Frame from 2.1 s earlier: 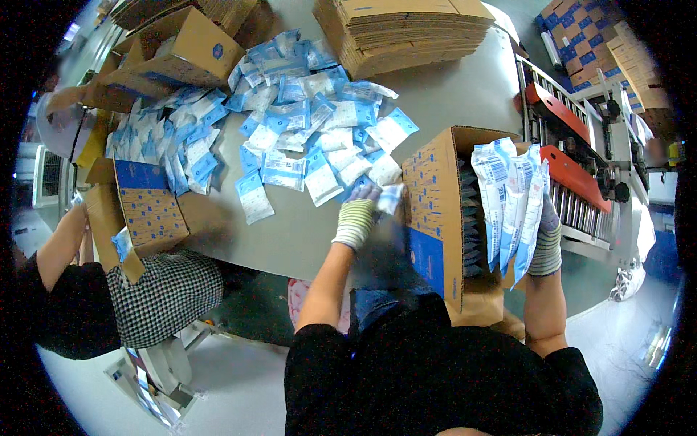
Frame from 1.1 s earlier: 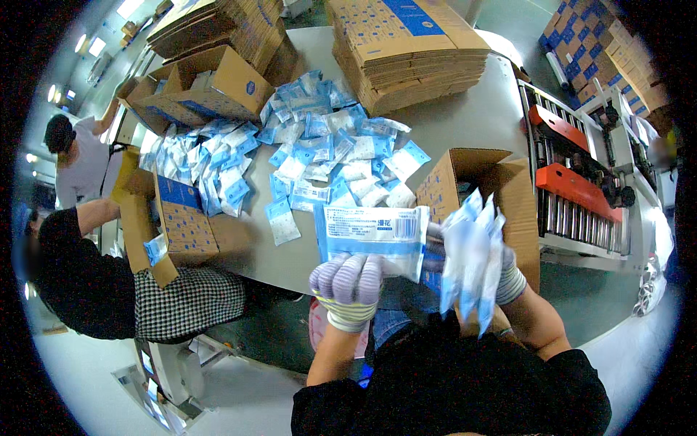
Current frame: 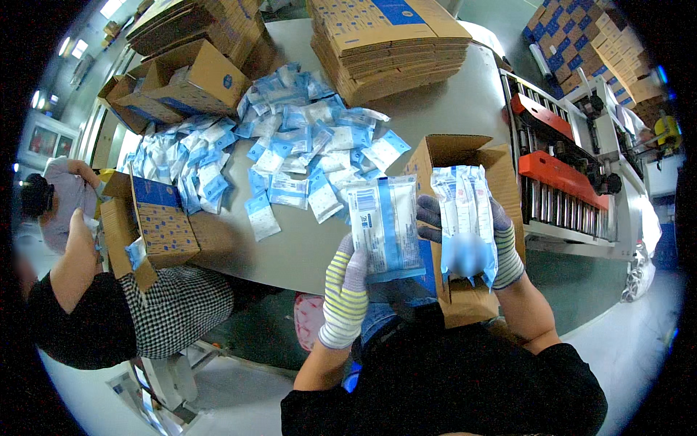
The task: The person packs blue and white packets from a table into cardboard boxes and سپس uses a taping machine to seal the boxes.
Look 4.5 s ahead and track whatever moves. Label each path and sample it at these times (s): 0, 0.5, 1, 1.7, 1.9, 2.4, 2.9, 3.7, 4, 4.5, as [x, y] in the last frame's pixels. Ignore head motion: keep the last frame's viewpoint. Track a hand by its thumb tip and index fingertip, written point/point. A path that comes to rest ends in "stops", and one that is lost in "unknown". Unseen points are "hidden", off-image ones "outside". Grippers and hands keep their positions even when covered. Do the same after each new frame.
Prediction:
bunch of blue and white packets: [464, 223] [474, 217] [496, 258] [523, 219] [528, 227] [457, 245] [445, 267] [463, 275] stops
blue and white packet: [289, 192] [289, 192] [281, 194] [518, 195] [518, 186] hidden hidden hidden hidden hidden
bunch of blue and white packets: hidden hidden hidden hidden hidden hidden hidden [339, 190] [344, 189] [363, 198]
left hand: [360, 250]/[370, 231] [388, 225]/[388, 211] [294, 202]/[288, 197] [498, 164]/[497, 157] [499, 169]/[497, 146] [437, 229]/[424, 189] [437, 240]/[424, 210] [373, 246]/[367, 227] [337, 192]/[325, 178] [348, 208]/[331, 197]
right hand: [489, 190]/[438, 192] [507, 203]/[473, 190] [503, 205]/[470, 206] [549, 177]/[517, 160] [557, 187]/[531, 169] [463, 265]/[453, 243] [456, 282]/[443, 252] [460, 245]/[460, 218] [460, 241]/[461, 215] [469, 241]/[469, 218]

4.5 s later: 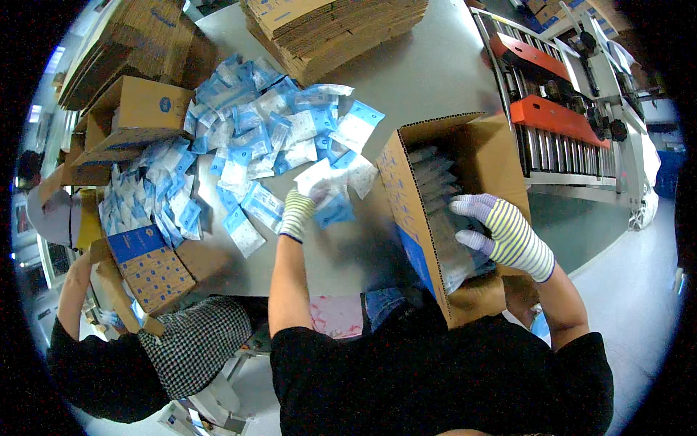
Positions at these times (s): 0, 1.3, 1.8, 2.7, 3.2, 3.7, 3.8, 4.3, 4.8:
bunch of blue and white packets: [329, 187] [458, 248] [502, 180] [493, 174] [483, 198] [460, 281] [473, 264] [413, 196] [420, 180]
blue and white packet: [264, 206] [264, 206] [293, 213] [221, 246] [270, 282] [413, 210] [449, 191] hidden hidden
blue and white packet: [243, 232] [243, 232] [243, 232] [237, 251] [271, 292] [393, 225] [437, 205] hidden hidden
left hand: [314, 206]/[294, 197] [352, 255]/[335, 229] [284, 218]/[272, 227] [239, 239]/[236, 229] [268, 275]/[259, 271] [382, 272]/[367, 208] [431, 259]/[415, 210] [393, 243]/[385, 204] [425, 235]/[410, 198]
right hand: [456, 240]/[451, 210] [459, 278]/[445, 234] [518, 183]/[502, 162] [505, 178]/[496, 164] [503, 192]/[484, 173] [463, 326]/[423, 252] [476, 301]/[450, 224] [429, 212]/[422, 185] [432, 231]/[407, 194]

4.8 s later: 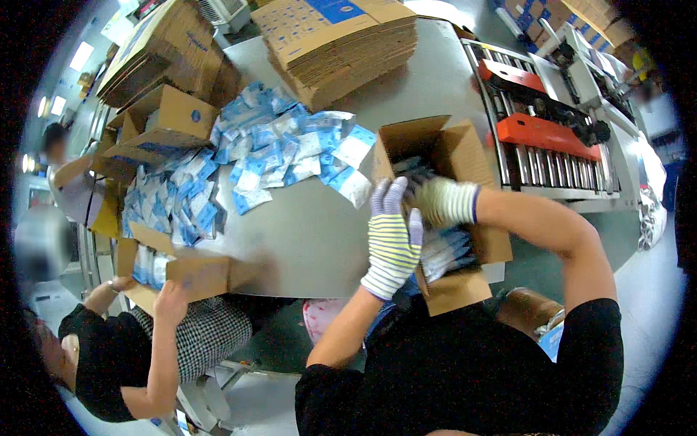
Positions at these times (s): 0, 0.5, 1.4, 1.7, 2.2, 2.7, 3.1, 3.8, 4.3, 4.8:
bunch of blue and white packets: hidden hidden [352, 223] [366, 228] [352, 208] [364, 208] [357, 169] [330, 149] [369, 175] [363, 213]
left hand: [407, 216]/[395, 183] [327, 185]/[315, 168] [343, 224]/[331, 216] [366, 237]/[348, 235] [356, 225]/[348, 210] [353, 218]/[348, 207] [363, 179]/[345, 175] [362, 156]/[347, 147] [379, 205]/[354, 177] [309, 230]/[352, 188]
right hand: [421, 227]/[401, 195] [423, 237]/[403, 194] [424, 228]/[408, 196] [416, 235]/[395, 195] [410, 239]/[396, 195] [407, 246]/[390, 196] [416, 233]/[397, 196] [412, 236]/[393, 196] [414, 204]/[410, 154] [408, 237]/[413, 215]

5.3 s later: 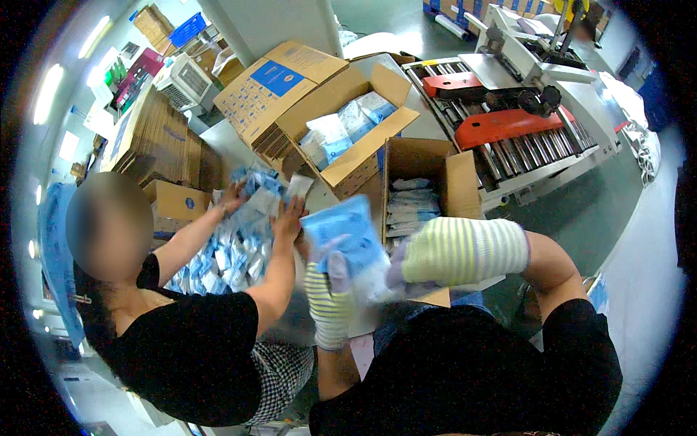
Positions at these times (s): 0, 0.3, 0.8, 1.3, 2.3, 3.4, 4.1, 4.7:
bunch of blue and white packets: [351, 249] [379, 238] [421, 182] [421, 182] [409, 255] [408, 201] [404, 208] [409, 194]
blue and white packet: hidden hidden [276, 247] [288, 256] [364, 206] hidden hidden hidden
left hand: [343, 253]/[342, 240] [394, 266]/[365, 230] [323, 259]/[309, 249] [302, 284]/[289, 279] [376, 237]/[343, 207] [424, 249]/[415, 222] [416, 251]/[409, 222] [409, 234]/[400, 226]
right hand: [420, 288]/[394, 280] [378, 231]/[371, 168] [426, 202]/[412, 195] [429, 188]/[418, 188] [418, 270]/[394, 223] [422, 207]/[411, 198] [418, 191]/[417, 186] [430, 202]/[416, 194]

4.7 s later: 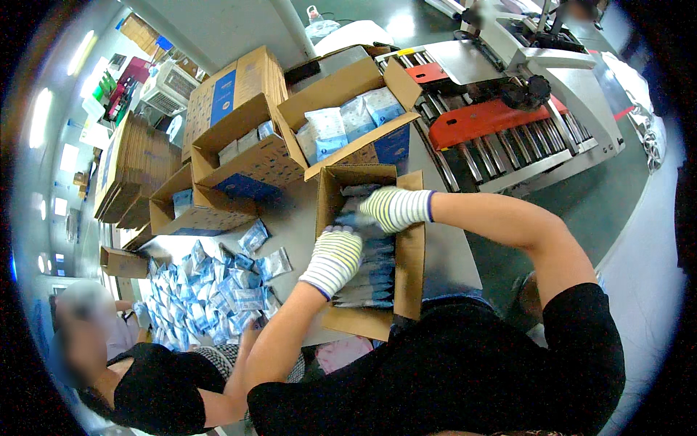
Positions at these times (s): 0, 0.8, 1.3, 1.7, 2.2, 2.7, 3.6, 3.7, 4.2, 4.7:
cardboard box with blue print: [348, 122] [348, 122] [348, 122] [343, 119] [359, 125] [353, 121] [367, 104] [368, 96] [393, 85] [449, 76]
left hand: [359, 255]/[352, 247] [381, 237]/[378, 225] [310, 146]/[292, 144] [339, 121]/[329, 130] [333, 143]/[332, 127] [303, 137]/[292, 135] [311, 109]/[304, 111] [314, 104]/[303, 105] [370, 74]/[369, 82] [283, 138]/[269, 141]
right hand: [376, 226]/[363, 216] [365, 211]/[356, 199] [390, 107]/[401, 96] [365, 128]/[367, 116] [359, 141]/[350, 105] [366, 148]/[346, 106] [379, 123]/[363, 85] [383, 116]/[365, 80] [398, 105]/[393, 68] [436, 158]/[435, 133]

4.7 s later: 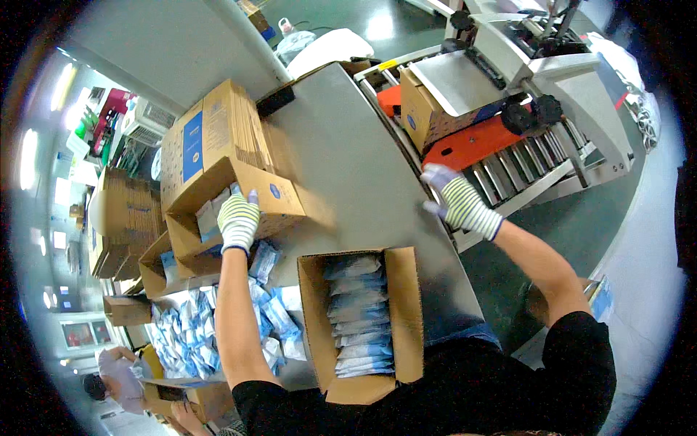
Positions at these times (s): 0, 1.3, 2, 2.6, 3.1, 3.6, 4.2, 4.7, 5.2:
cardboard box with blue print: [359, 322] [359, 322] [359, 322] [359, 322] [359, 322] [359, 322] [360, 334] [382, 321] [378, 317]
cardboard box with blue print: [231, 209] [340, 175] [309, 206] [307, 192] [332, 155] [359, 133] [450, 114] stops
left hand: [255, 195]/[242, 198] [309, 164]/[283, 143] [271, 224]/[253, 220] [269, 208]/[242, 199] [285, 170]/[259, 159] [329, 166]/[311, 140] [365, 413]/[364, 385] [350, 346]/[349, 331] [315, 321]/[295, 307]
right hand: [429, 205]/[427, 176] [366, 146]/[356, 118] [344, 222]/[311, 180] [329, 209]/[300, 167] [353, 176]/[327, 130] [376, 180]/[368, 138] [341, 260]/[351, 249] [430, 343]/[409, 292] [385, 309]/[369, 277]

